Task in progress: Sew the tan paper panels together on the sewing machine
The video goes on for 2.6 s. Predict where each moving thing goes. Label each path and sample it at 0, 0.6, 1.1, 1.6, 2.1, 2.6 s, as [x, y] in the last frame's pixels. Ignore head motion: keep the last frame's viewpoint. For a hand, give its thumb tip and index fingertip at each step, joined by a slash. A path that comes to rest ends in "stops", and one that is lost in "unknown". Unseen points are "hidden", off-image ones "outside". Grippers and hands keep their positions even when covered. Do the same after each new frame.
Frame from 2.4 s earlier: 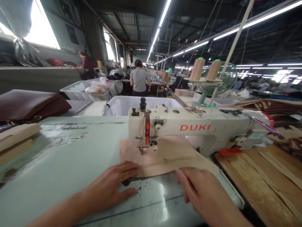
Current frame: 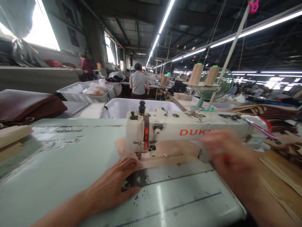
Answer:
tan panel with zipper strip: [160, 153] [157, 150] [158, 150] [159, 149] [173, 205] [178, 218]

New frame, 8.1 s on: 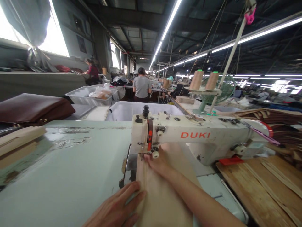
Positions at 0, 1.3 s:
tan panel with zipper strip: [166, 186] [162, 164]
left hand: [134, 211]/[148, 192] [137, 180]/[148, 167]

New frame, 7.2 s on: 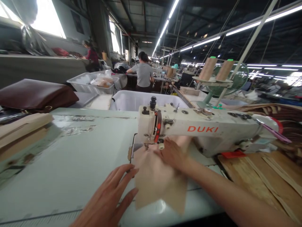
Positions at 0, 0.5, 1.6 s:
tan panel with zipper strip: [168, 168] [169, 183] [172, 171]
left hand: [136, 187]/[140, 169] [144, 167]/[146, 153] [144, 170]/[149, 151]

